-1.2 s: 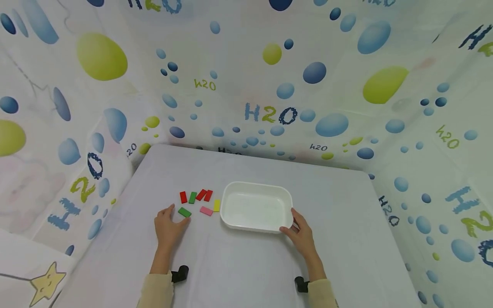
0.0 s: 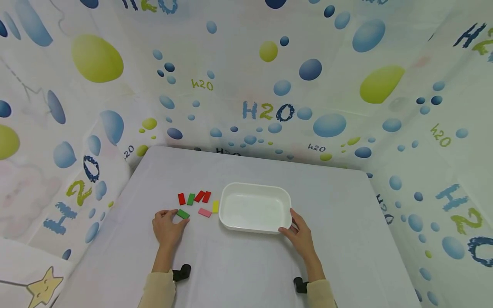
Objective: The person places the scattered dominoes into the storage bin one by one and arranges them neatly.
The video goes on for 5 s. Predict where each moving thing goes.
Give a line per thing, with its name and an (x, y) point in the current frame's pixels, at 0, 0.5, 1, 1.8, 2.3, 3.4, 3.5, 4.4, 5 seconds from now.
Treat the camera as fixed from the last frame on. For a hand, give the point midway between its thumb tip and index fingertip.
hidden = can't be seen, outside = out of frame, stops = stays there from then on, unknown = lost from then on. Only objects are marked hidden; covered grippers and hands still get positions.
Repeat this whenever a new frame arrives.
green domino: (183, 214) (179, 213) (181, 210) (204, 197) (230, 195) (269, 199) (270, 200) (272, 203) (276, 206)
left hand: (175, 215) (172, 213) (173, 209) (197, 197) (224, 194) (262, 199) (263, 199) (265, 203) (269, 206)

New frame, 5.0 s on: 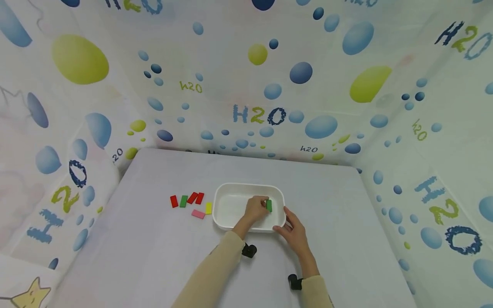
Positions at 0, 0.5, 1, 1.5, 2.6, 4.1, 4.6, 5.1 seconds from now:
left hand: (262, 205) (265, 209) (266, 209) (264, 203) (164, 202) (163, 203) (162, 203) (166, 198)

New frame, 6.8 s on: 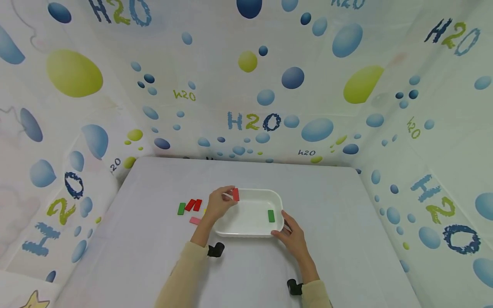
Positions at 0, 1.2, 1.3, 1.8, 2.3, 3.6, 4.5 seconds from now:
red domino: (236, 194) (263, 209) (264, 210) (265, 214) stops
left hand: (230, 194) (257, 209) (258, 211) (259, 215) (259, 216) (246, 196) (167, 194)

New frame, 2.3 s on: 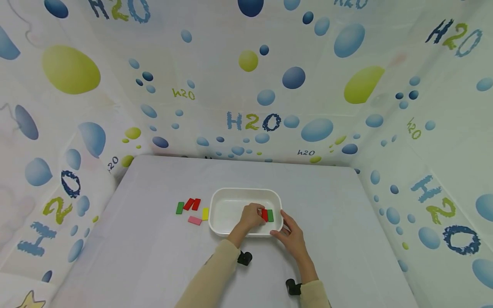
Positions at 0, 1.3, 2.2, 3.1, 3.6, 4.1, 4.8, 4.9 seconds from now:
left hand: (259, 216) (245, 196) (165, 194) (169, 206) (173, 207) stops

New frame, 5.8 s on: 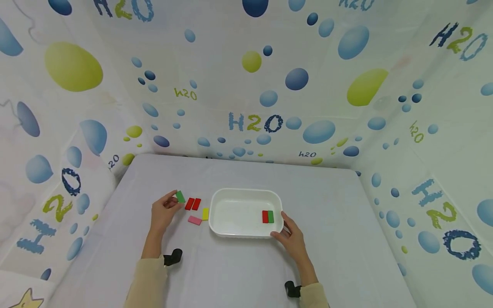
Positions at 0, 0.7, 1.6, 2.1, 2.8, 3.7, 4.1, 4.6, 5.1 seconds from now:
green domino: (180, 197) (203, 187) (239, 196) (249, 203) (258, 209) (259, 214) stops
left hand: (174, 197) (197, 188) (234, 195) (244, 202) (252, 209) (253, 214) stops

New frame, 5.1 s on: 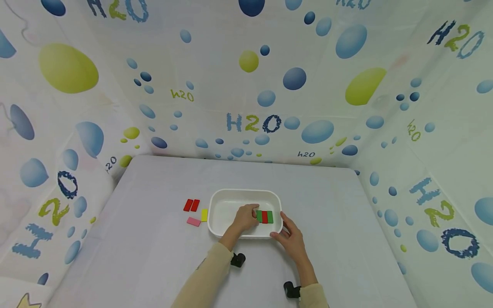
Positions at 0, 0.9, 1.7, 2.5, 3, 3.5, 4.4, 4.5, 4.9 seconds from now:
left hand: (252, 214) (253, 209) (226, 183) (175, 187) (170, 197) (175, 203) (182, 204) stops

